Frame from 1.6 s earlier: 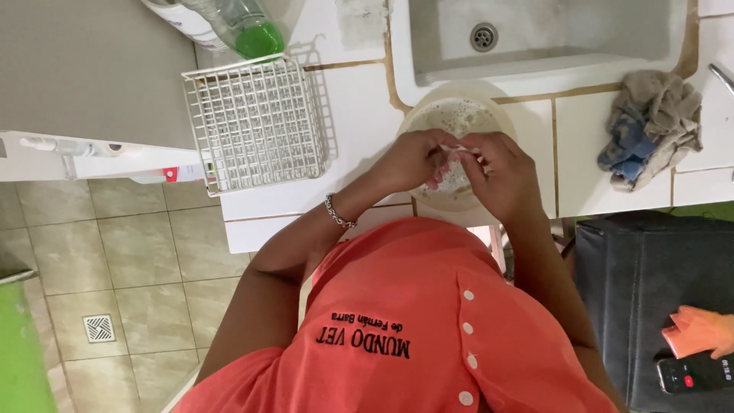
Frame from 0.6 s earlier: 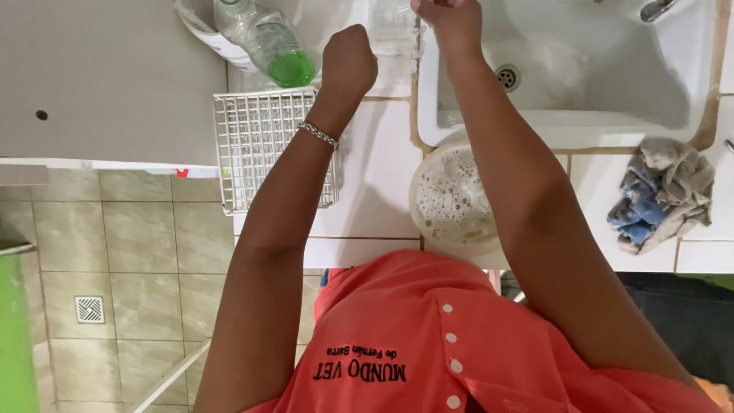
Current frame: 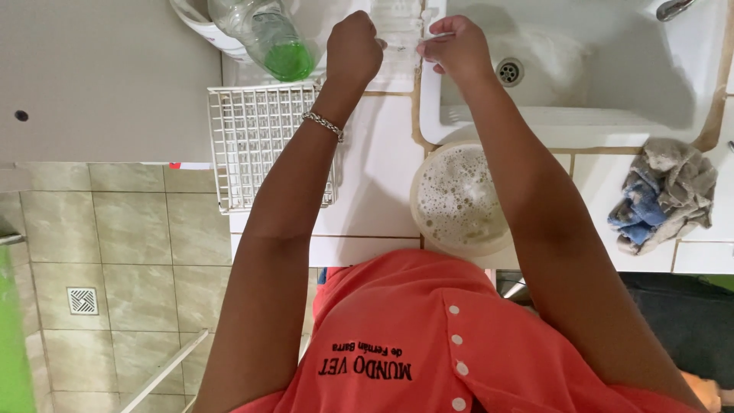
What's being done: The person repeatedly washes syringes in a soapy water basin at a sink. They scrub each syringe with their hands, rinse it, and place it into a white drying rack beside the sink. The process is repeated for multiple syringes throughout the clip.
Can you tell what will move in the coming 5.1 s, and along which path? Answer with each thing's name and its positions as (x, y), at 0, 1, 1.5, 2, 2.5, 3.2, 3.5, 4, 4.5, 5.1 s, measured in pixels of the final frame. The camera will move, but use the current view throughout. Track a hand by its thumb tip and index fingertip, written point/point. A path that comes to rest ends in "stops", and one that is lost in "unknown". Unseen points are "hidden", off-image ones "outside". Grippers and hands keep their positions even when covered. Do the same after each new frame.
white cotton wad: hidden hidden hidden (508, 190) (495, 192) (508, 185) (501, 187) (524, 185) (519, 219) (607, 244)
clear plastic syringe: hidden (453, 31) (483, 157) (478, 185) (480, 198) (474, 197) (471, 199) (480, 198) (497, 209) (552, 236)
left hand: (380, 42)/(369, 41) (391, 40)/(375, 23) (456, 158)/(468, 146) (468, 194)/(474, 176) (476, 199)/(489, 186) (475, 192)/(486, 184) (477, 195)/(481, 187) (473, 199)/(482, 186) (482, 212)/(493, 201) (522, 242)/(528, 215)
right hand: (421, 48)/(432, 34) (477, 43)/(480, 34) (492, 191)/(503, 163) (506, 200)/(522, 189) (500, 198)/(499, 193) (508, 188)/(512, 188) (504, 192)/(505, 193) (524, 185)/(531, 184) (521, 218)/(521, 205) (593, 246)/(582, 235)

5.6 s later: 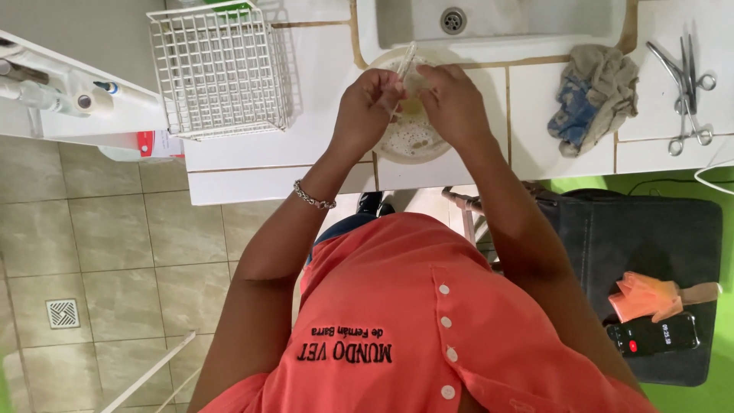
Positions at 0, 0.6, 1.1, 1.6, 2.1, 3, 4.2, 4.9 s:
white cotton wad: (450, 72) (409, 76) (435, 70) (419, 78) (411, 96) (434, 79) (445, 69) (426, 75)
clear plastic syringe: (404, 71) (397, 86) (412, 74) (408, 79) (404, 74) (408, 70) (414, 65) (416, 77)
left hand: (395, 90)/(401, 89) (396, 88)/(410, 90) (402, 89)/(415, 88) (400, 81)/(410, 83) (397, 80)/(400, 70) (398, 75)/(406, 70) (394, 75)/(398, 65) (416, 83)/(424, 73)
right hand: (424, 91)/(420, 66) (411, 81)/(410, 67) (428, 64)/(429, 62) (419, 75)/(423, 74) (411, 95)/(410, 89) (433, 82)/(437, 69) (439, 68)/(445, 62) (418, 78)/(423, 59)

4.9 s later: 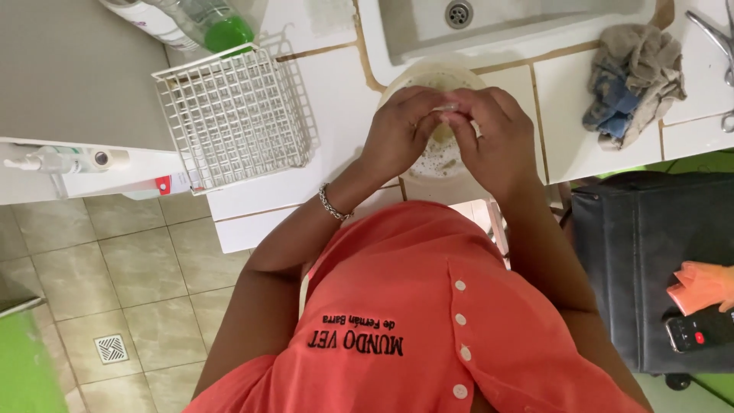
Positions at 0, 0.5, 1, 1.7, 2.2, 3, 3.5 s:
white cotton wad: (451, 99) (437, 105) (437, 105) (437, 105) hidden hidden hidden
clear plastic syringe: hidden hidden hidden (437, 122) (459, 129) (480, 125) (494, 116)
right hand: (448, 111)/(452, 93) (452, 139)/(454, 138) (460, 124)/(451, 127) (439, 123)/(444, 116) (462, 133)/(473, 119) (501, 119)/(503, 108) (503, 124)/(521, 121)

